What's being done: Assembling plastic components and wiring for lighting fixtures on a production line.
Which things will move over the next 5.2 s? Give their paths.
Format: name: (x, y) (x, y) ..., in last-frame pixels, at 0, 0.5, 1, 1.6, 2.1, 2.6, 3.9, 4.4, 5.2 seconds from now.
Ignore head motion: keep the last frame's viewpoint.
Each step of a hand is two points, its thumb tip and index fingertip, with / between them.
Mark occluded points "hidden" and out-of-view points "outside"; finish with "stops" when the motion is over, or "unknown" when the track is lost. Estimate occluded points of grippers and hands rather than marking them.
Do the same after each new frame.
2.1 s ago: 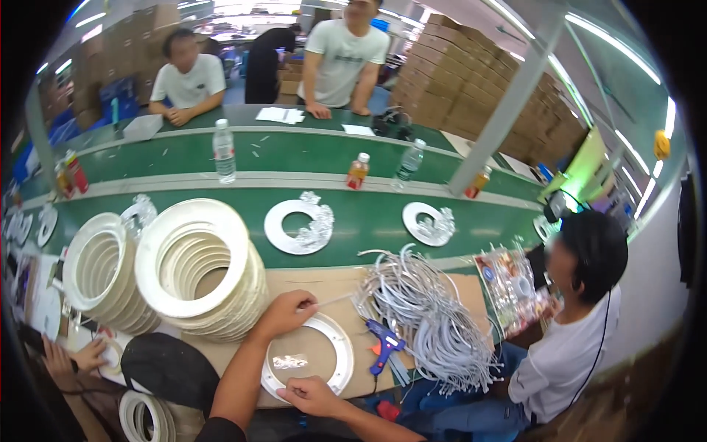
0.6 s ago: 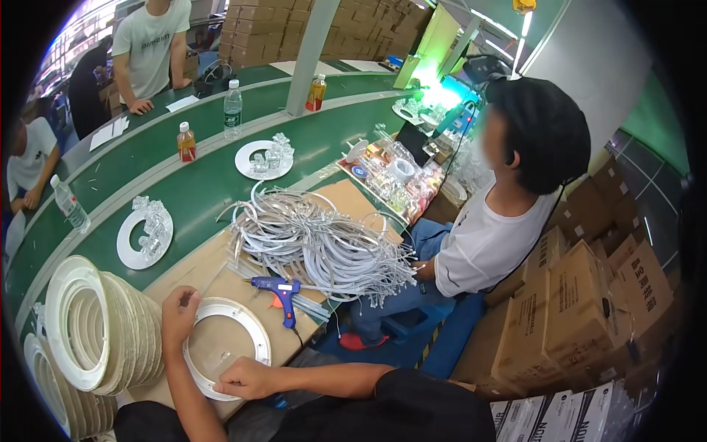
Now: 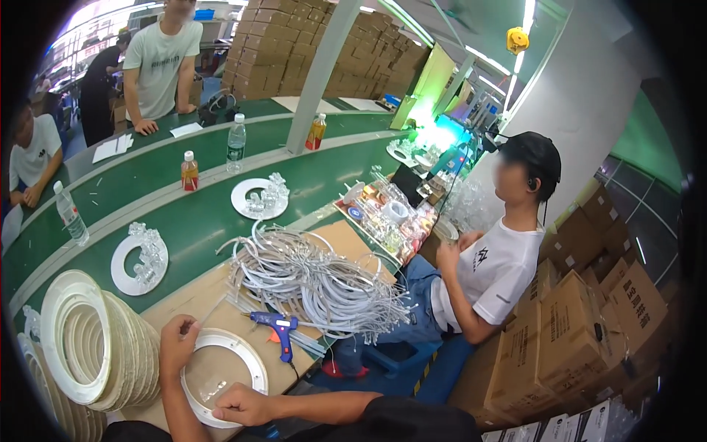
left hand: (196, 326)/(195, 326) (195, 327)/(193, 327) (197, 326)/(195, 326) (203, 325)/(201, 322) (207, 323)/(205, 319) (205, 314)/(202, 309) unknown
right hand: (212, 410)/(234, 410) (207, 411)/(230, 409) (206, 409)/(230, 408) (220, 415)/(243, 408) (230, 413)/(250, 409) (242, 423)/(250, 416) (419, 185)/(404, 177) (344, 168)/(330, 154) (334, 267)/(322, 253)

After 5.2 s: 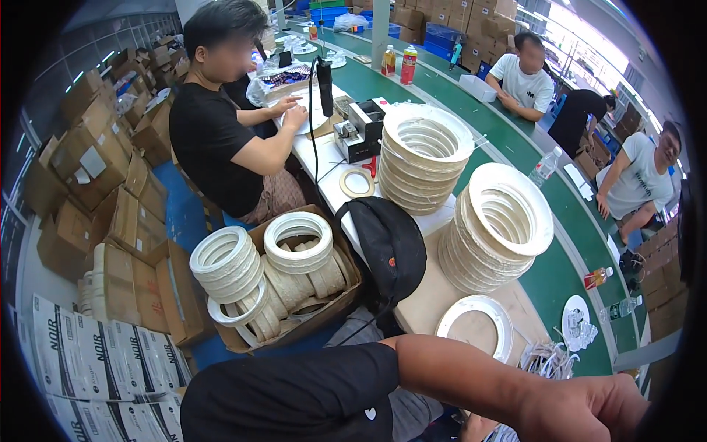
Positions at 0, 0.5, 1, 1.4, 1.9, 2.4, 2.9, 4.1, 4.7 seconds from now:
white plastic ring housing: (474, 331) (474, 331) (474, 331) (474, 331) (474, 331) (474, 331) (474, 331) (464, 341) (453, 339)
blue hot glue gun: (510, 389) (510, 389) (510, 389) (510, 389) (510, 389) (510, 389) (510, 389) (513, 393) (499, 375)
left hand: (463, 400)/(464, 395) (462, 400)/(475, 402) (511, 402)/(540, 404) (502, 407)/(532, 397) (474, 393)/(515, 371) (269, 278)/(306, 254) (436, 275)/(455, 267) (442, 316)/(456, 302) (438, 306)/(451, 295)
right hand: (551, 427)/(562, 415) (509, 405)/(515, 394) (451, 373)/(450, 371) (467, 391)/(468, 389) (455, 394)/(456, 391) (448, 395)/(448, 393) (452, 396)/(449, 396) (496, 390)/(502, 387) (486, 371)/(489, 380)

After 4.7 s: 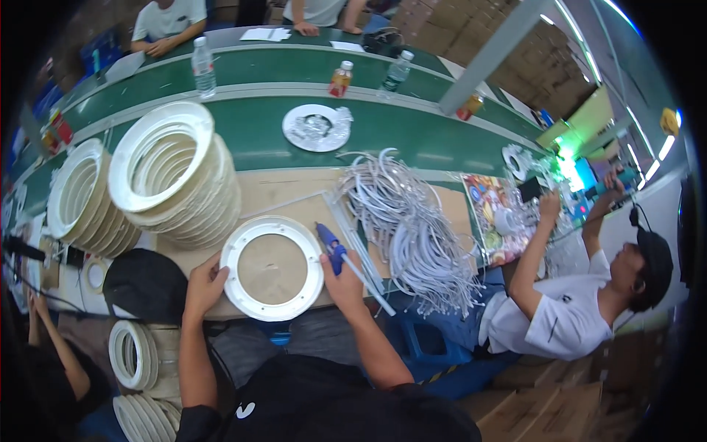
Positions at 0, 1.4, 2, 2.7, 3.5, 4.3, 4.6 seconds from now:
white plastic ring housing: (272, 269) (260, 284) stops
white LED strip with wires: hidden (336, 140) (236, 272) (263, 290) (278, 270) (283, 258) (266, 265)
left hand: (225, 271)/(224, 250) (322, 186)/(324, 173) (223, 305)/(236, 286) (237, 296)/(217, 277) (238, 258)/(235, 243) (234, 255)/(234, 251) (230, 257)/(228, 238)
right hand: (322, 258)/(336, 256) (355, 150)/(360, 145) (268, 314)/(296, 248) (306, 302)/(310, 294) (302, 291)/(304, 281) (297, 280)/(302, 272) (294, 295)/(297, 288)

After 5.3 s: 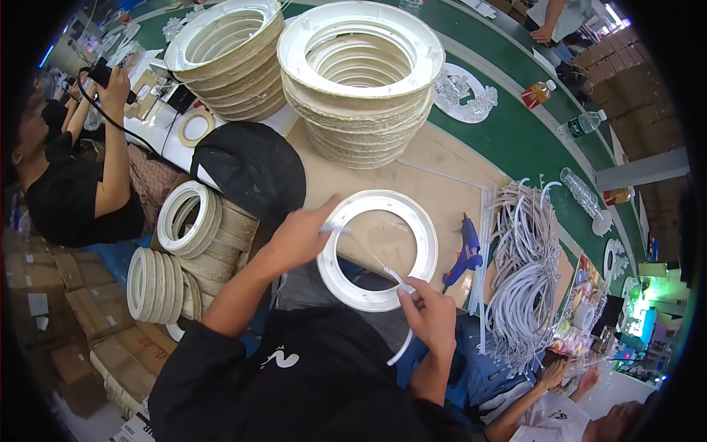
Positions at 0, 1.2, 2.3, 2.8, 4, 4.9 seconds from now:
white plastic ring housing: (378, 250) (378, 250) (393, 236) stops
white LED strip with wires: (371, 253) (396, 226) (426, 209) stops
left hand: (335, 232)/(334, 196) (348, 215)/(348, 205) (373, 199)/(385, 189) (377, 206)/(395, 193) (339, 236)/(373, 194) (344, 234)/(380, 188)
right hand: (400, 293)/(406, 282) (426, 266)/(435, 256) (422, 251)/(435, 244) (420, 251)/(434, 243) (408, 280)/(444, 262) (402, 279)/(442, 263)

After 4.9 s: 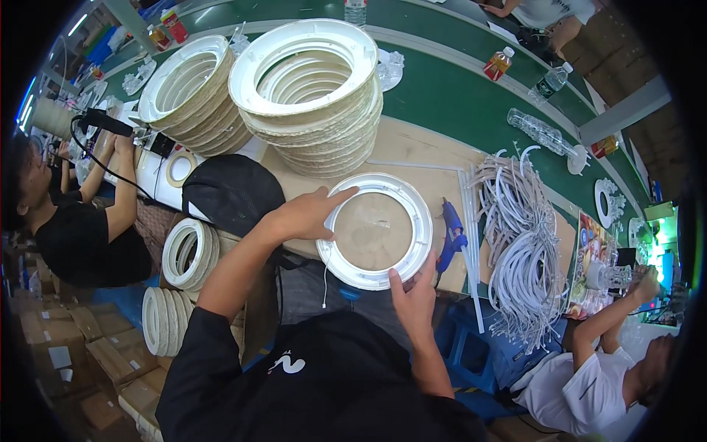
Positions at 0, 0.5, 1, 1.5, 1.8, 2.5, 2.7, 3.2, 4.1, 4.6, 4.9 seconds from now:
white plastic ring housing: (374, 231) (365, 234) (334, 229) (335, 229) (351, 234) hidden hidden hidden hidden hidden hidden
white LED strip with wires: (407, 196) (394, 195) (351, 186) (355, 186) (378, 193) hidden hidden hidden hidden hidden hidden
white plastic ring housing: (303, 67) (303, 67) (303, 67) (306, 60) (368, 135) (370, 231) (371, 235) (372, 234) (363, 229) (367, 232) (373, 233)
left hand: (331, 239)/(356, 189) (312, 233)/(314, 196) (284, 231)/(273, 203) (283, 227)/(277, 209) (299, 246)/(298, 219) (326, 233)/(324, 195) (324, 240)/(328, 198) (321, 240)/(321, 198) (310, 227)/(308, 205) (311, 247)/(289, 222) (321, 237)/(315, 219)
right hand: (395, 273)/(433, 249) (390, 274)/(422, 247) (373, 216)/(390, 198) (317, 119)/(310, 95) (378, 256)/(350, 244) (371, 298)/(368, 278) (393, 288)/(424, 262) (387, 293)/(424, 266) (402, 264)/(420, 243) (537, 266)/(540, 274) (517, 244)/(525, 249)

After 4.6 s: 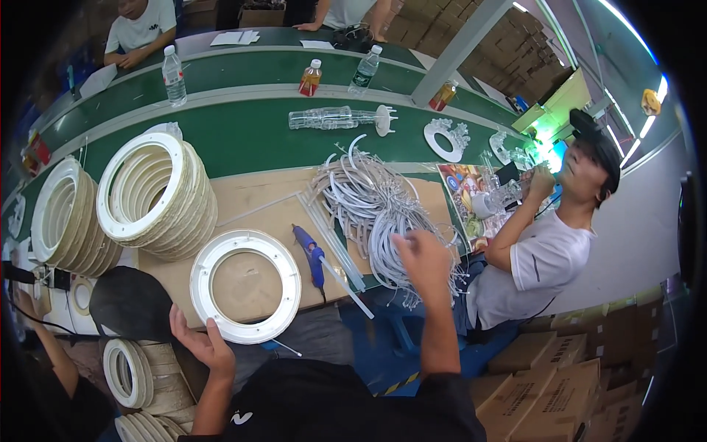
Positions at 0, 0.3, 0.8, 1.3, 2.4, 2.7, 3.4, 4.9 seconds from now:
white LED strip with wires: hidden hidden hidden (383, 184) (414, 168) (425, 144) (258, 273) (262, 243)
left hand: (206, 320)/(179, 307) (206, 309)/(192, 296) (225, 293)/(223, 281) (281, 279)/(287, 270) (399, 223)/(383, 196) (402, 174)/(399, 163) (204, 282)/(199, 270) (221, 262)/(221, 259)
right hand: (403, 236)/(412, 240) (382, 228)/(393, 228) (410, 198)/(413, 195) (393, 192)/(394, 187) (437, 169)/(440, 162) (461, 126)/(463, 120) (366, 284)/(360, 263) (284, 273)/(290, 266)

